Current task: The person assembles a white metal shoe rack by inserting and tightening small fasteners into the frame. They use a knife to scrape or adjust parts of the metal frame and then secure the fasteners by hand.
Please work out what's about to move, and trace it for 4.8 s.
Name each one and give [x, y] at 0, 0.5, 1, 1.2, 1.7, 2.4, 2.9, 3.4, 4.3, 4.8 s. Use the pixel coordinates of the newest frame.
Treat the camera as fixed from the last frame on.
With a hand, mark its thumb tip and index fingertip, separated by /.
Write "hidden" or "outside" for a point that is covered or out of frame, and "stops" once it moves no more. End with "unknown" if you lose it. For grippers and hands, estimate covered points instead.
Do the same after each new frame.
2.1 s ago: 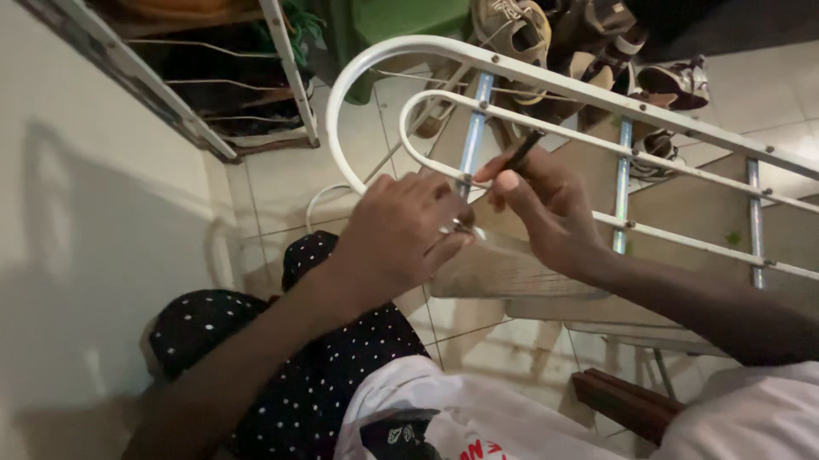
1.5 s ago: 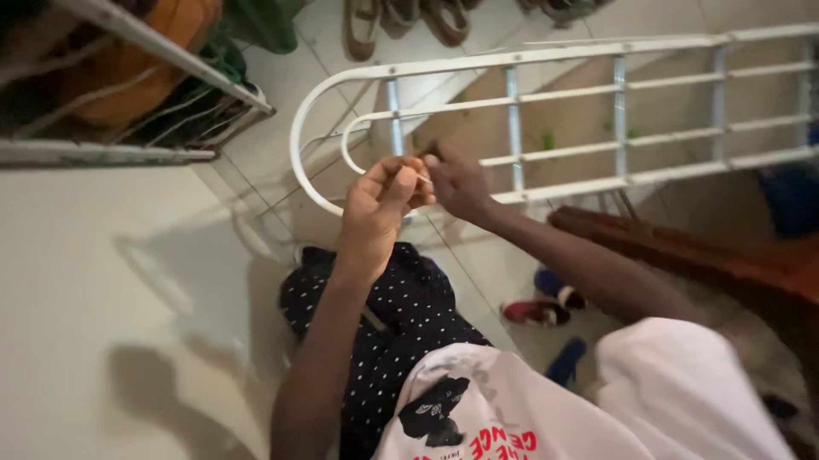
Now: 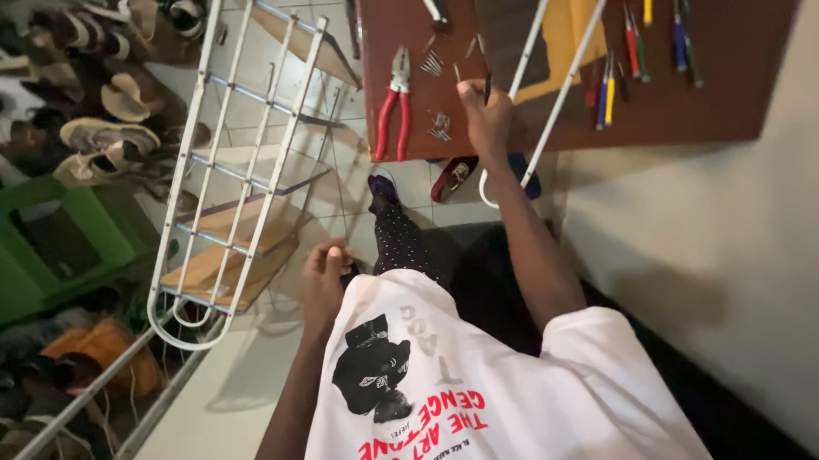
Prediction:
small black-handled screwdriver: [488, 88] [473, 72] [378, 195] [344, 238] [269, 334] hidden hidden hidden hidden hidden
left hand: [335, 249]/[344, 243] [320, 257]/[327, 248] [303, 299]/[291, 299] [294, 343]/[290, 353] [261, 346]/[261, 343] [271, 333]/[265, 334] [275, 331]/[275, 338] [276, 328]/[278, 333] [264, 343]/[259, 340] [270, 338]/[263, 344]
right hand: [461, 86]/[462, 90] [461, 71]/[468, 73] [313, 285]/[309, 280] [288, 340]/[283, 339] [274, 323]/[272, 334] [274, 319]/[269, 327] [292, 316]/[290, 325] [293, 318]/[289, 328] [277, 329]/[277, 334] [274, 328]/[269, 335]

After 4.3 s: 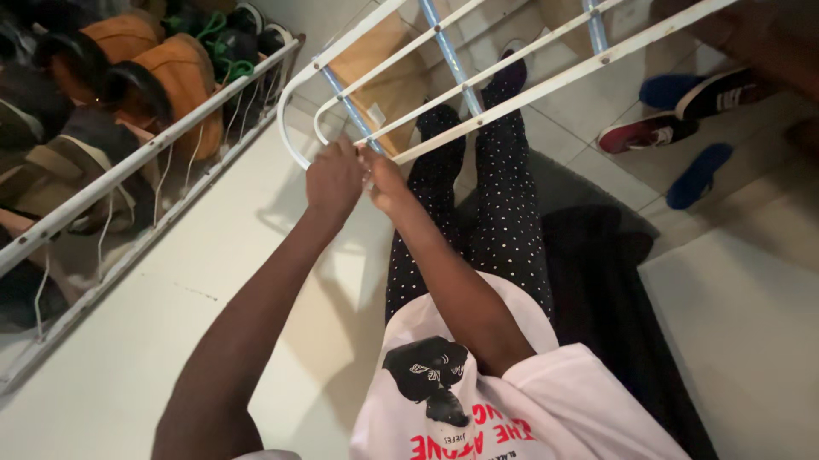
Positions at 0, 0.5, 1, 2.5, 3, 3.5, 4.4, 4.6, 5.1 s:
left hand: [352, 163]/[348, 155] [361, 162]/[350, 162] [352, 158]/[348, 158] [349, 160]/[347, 150] [356, 152]/[344, 152] [358, 167]/[352, 165] [356, 156]/[347, 157] [357, 158]/[347, 164] [358, 166]/[352, 173]

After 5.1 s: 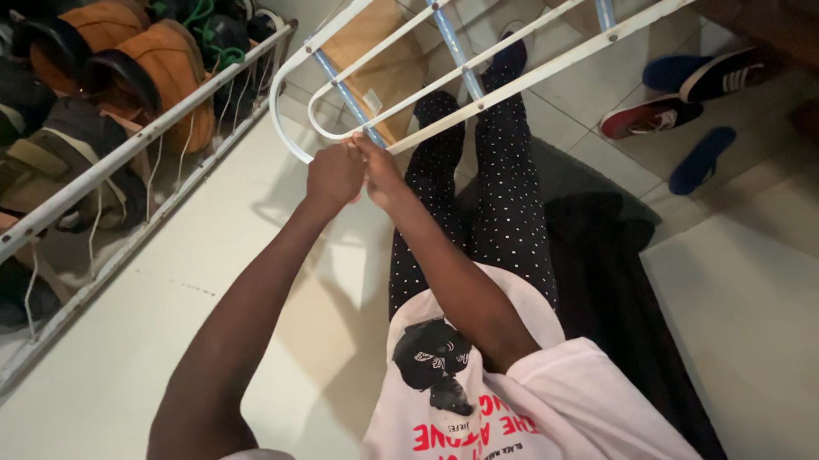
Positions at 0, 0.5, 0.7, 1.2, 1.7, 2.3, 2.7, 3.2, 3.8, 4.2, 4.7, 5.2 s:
small black-handled screwdriver: hidden hidden hidden hidden hidden [359, 168] [398, 150] [400, 149] [406, 148] [500, 165] [741, 178] outside
small silver screw: hidden hidden hidden hidden hidden hidden hidden hidden hidden [443, 171] [659, 276] hidden
left hand: [355, 157]/[350, 165] [347, 152]/[346, 161] [347, 157]/[337, 152] [349, 152]/[341, 154] [349, 158]/[339, 150] [332, 131]/[320, 126] [361, 133]/[358, 129] [369, 129]/[356, 123] [363, 128]/[363, 146] [434, 174]/[431, 164] [669, 274]/[672, 254] outside
right hand: [354, 135]/[351, 147] [357, 140]/[346, 144] [353, 134]/[346, 139] [349, 133]/[344, 142] [350, 131]/[343, 140] [355, 145]/[355, 156] [385, 147]/[395, 165] [387, 143]/[396, 162] [396, 142]/[401, 156] [485, 166]/[469, 170] [676, 281]/[661, 272] outside

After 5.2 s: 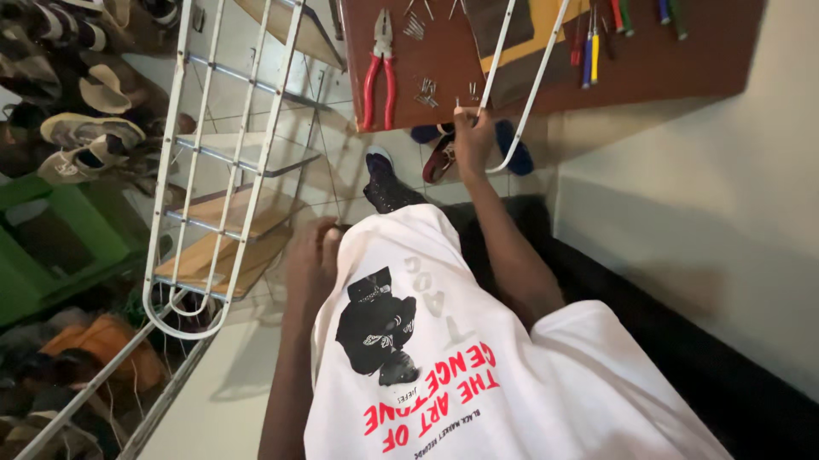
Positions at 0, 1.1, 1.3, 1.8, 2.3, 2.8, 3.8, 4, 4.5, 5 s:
small black-handled screwdriver: [466, 114] [473, 88] [471, 87] [446, 88] [292, 281] [228, 383] hidden hidden hidden hidden
left hand: [334, 232]/[332, 221] [329, 230]/[328, 221] [320, 236]/[321, 227] [275, 317]/[276, 306] [258, 367]/[254, 360] [227, 397]/[223, 392] [233, 366]/[233, 371] [233, 372]/[234, 371] [220, 370]/[219, 372] [235, 362]/[234, 372]
right hand: [457, 111]/[461, 115] [458, 85]/[462, 87] [461, 82]/[463, 84] [433, 81]/[436, 84] [287, 285]/[290, 284] [225, 379]/[230, 390] [238, 349]/[242, 355] [239, 352]/[243, 357] [245, 353]/[250, 354] [240, 354]/[243, 356]

